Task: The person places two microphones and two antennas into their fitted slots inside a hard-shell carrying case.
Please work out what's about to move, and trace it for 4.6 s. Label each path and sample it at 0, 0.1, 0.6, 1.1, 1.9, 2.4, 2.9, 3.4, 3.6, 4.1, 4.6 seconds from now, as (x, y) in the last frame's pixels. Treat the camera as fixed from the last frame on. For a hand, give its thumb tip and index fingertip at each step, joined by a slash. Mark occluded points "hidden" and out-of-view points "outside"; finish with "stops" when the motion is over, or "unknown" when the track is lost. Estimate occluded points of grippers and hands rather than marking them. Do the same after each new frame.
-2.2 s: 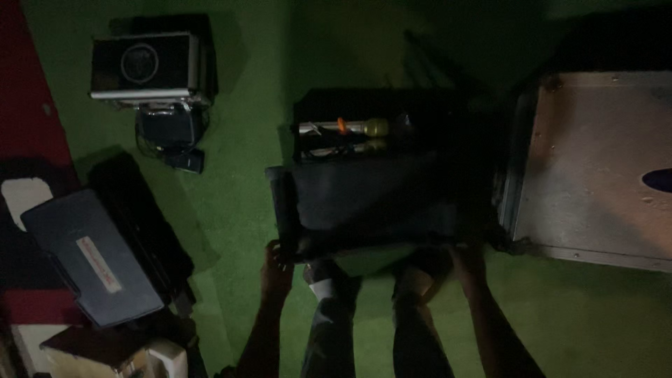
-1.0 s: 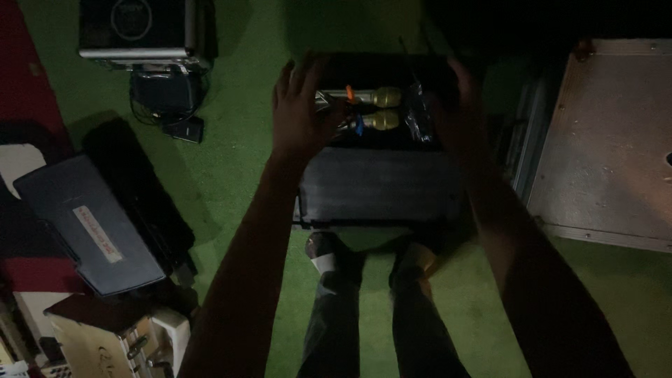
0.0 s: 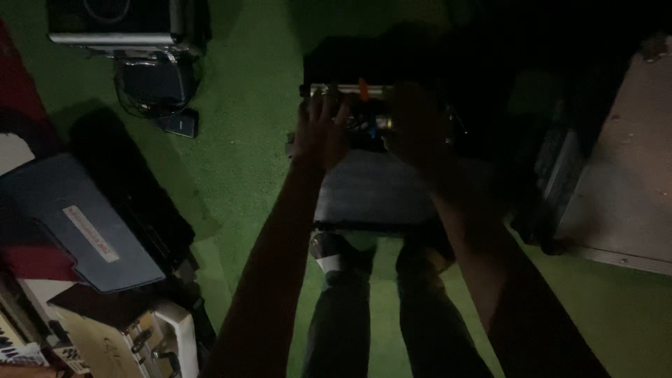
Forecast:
microphone with orange ring: (360, 90) (359, 90) (359, 89) (361, 92) outside hidden hidden hidden hidden hidden hidden
microphone with blue ring: (368, 124) (367, 125) (366, 125) (367, 125) outside hidden hidden hidden hidden hidden hidden
coiled black audio cable: (355, 113) (355, 115) (355, 114) (358, 112) outside hidden hidden hidden hidden hidden hidden
left hand: (344, 129)/(347, 92) (349, 122)/(345, 88) (356, 128)/(349, 80) (358, 125)/(348, 82) outside unknown
right hand: (390, 133)/(391, 96) (389, 133)/(393, 103) (392, 118)/(383, 106) (388, 134)/(387, 88) outside unknown

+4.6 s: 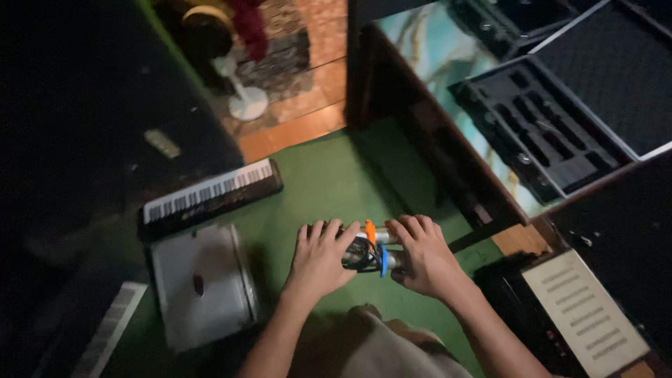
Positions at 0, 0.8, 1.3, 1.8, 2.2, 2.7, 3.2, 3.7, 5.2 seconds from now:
microphone with orange ring: (368, 232) (378, 110) (389, 62) (434, 22) (452, 10) (466, 33) (466, 44) (463, 27) (463, 27)
microphone with blue ring: (376, 260) (364, 41) outside outside outside outside outside outside outside
coiled black audio cable: (359, 253) (365, 119) (378, 70) (424, 28) (442, 11) (456, 33) (455, 41) (463, 9) (466, 6)
left hand: (351, 272)/(356, 223) (350, 135)/(372, 98) (368, 83)/(385, 51) (413, 42)/(429, 14) (429, 23)/(451, 5) (445, 38)/(467, 30) (442, 49)/(465, 41) (450, 19)/outside outside
right hand: (397, 272)/(389, 223) (384, 147)/(397, 106) (396, 96)/(406, 60) (449, 47)/(450, 18) (449, 31)/(465, 10) (450, 52)/(473, 39) (455, 56)/(476, 44) (457, 40)/(488, 23) (471, 12)/(477, 15)

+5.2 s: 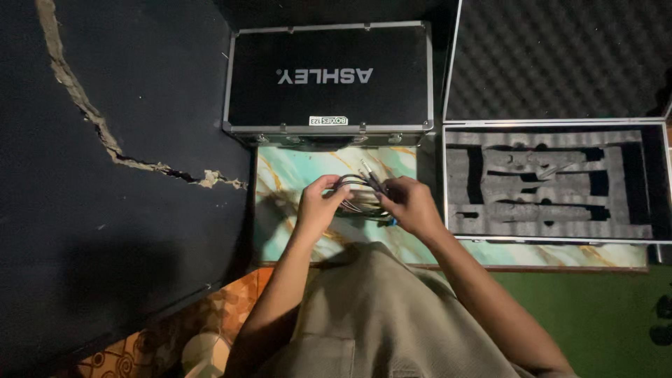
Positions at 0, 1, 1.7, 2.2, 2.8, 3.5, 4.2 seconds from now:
coiled black audio cable: (362, 194) (457, 179) (422, 195) (407, 203) (414, 206) (441, 202) (458, 211)
left hand: (347, 187)/(345, 182) (424, 211)/(419, 178) (429, 204)/(430, 183) (422, 205)/(425, 193) (425, 210)/(427, 195) (421, 208)/(422, 195) (439, 215)/(438, 203)
right hand: (382, 200)/(386, 188) (474, 194)/(474, 188) (433, 226)/(436, 207) (421, 221)/(439, 203) (425, 226)/(421, 214) (455, 222)/(446, 209) (475, 229)/(467, 213)

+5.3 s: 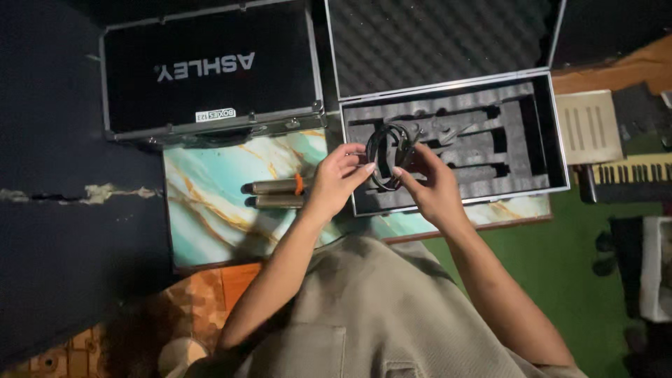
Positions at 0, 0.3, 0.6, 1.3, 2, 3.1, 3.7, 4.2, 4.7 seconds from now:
coiled black audio cable: (390, 155) (396, 155) (403, 159) (407, 169) (433, 168) (485, 166) (396, 160) (369, 152) (368, 151)
left hand: (371, 169)/(366, 152) (392, 167)/(383, 150) (405, 172)/(394, 157) (409, 179)/(399, 164) (439, 177)/(430, 162) (497, 169)/(489, 156) (392, 172)/(384, 162) (365, 160)/(357, 151) (356, 159)/(357, 164)
right hand: (397, 174)/(407, 149) (416, 165)/(422, 141) (431, 169)/(433, 145) (436, 178)/(438, 155) (466, 177)/(468, 155) (527, 172)/(529, 159) (418, 168)/(419, 150) (378, 160)/(381, 150) (375, 162)/(388, 158)

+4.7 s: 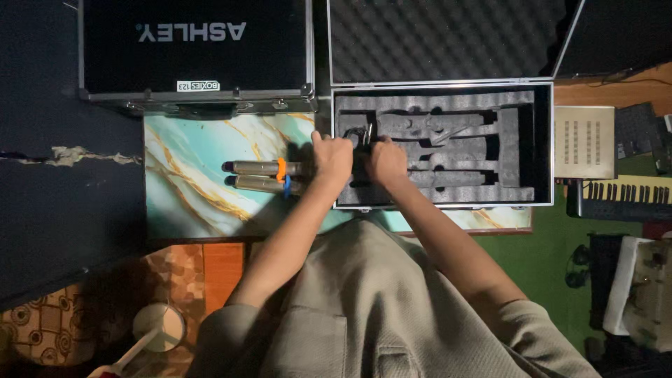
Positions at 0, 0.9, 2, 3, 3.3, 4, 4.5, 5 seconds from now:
microphone with orange ring: (271, 168) (271, 168) (271, 168) (268, 166) (274, 166) (253, 156) (270, 180) (347, 205)
left hand: (342, 150)/(343, 155) (349, 155)/(345, 142) (280, 206)/(265, 182) (244, 171)/(245, 155) (252, 173)/(253, 157) (214, 170)/(214, 147) (227, 198)/(228, 170) (321, 225)/(325, 200)
right hand: (361, 156)/(376, 153) (366, 154)/(377, 131) (358, 199)/(360, 168) (287, 180)/(294, 161) (290, 183)/(293, 162) (287, 176)/(276, 145) (302, 214)/(295, 178) (400, 241)/(412, 204)

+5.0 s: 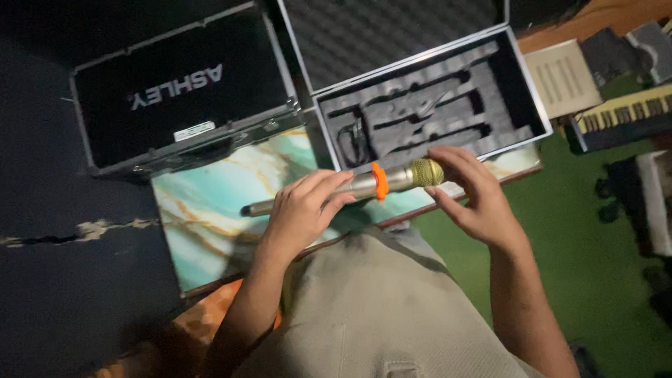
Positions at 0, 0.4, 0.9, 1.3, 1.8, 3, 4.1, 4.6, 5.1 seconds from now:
microphone with orange ring: (368, 184) (470, 159) (471, 136) (466, 121) (476, 118) (487, 111) (486, 115) (458, 136) (458, 137)
left hand: (352, 200)/(348, 176) (441, 185)/(435, 154) (436, 160)/(428, 135) (426, 145)/(421, 125) (437, 143)/(429, 128) (501, 115)/(483, 101) (446, 147)/(427, 126) (423, 160)/(412, 140) (425, 161)/(414, 140)
right hand: (428, 191)/(428, 152) (524, 160)/(523, 126) (522, 137)/(520, 105) (518, 125)/(516, 96) (524, 116)/(516, 89) (522, 84)/(508, 53) (517, 116)/(506, 95) (489, 140)/(472, 121) (491, 143)/(473, 124)

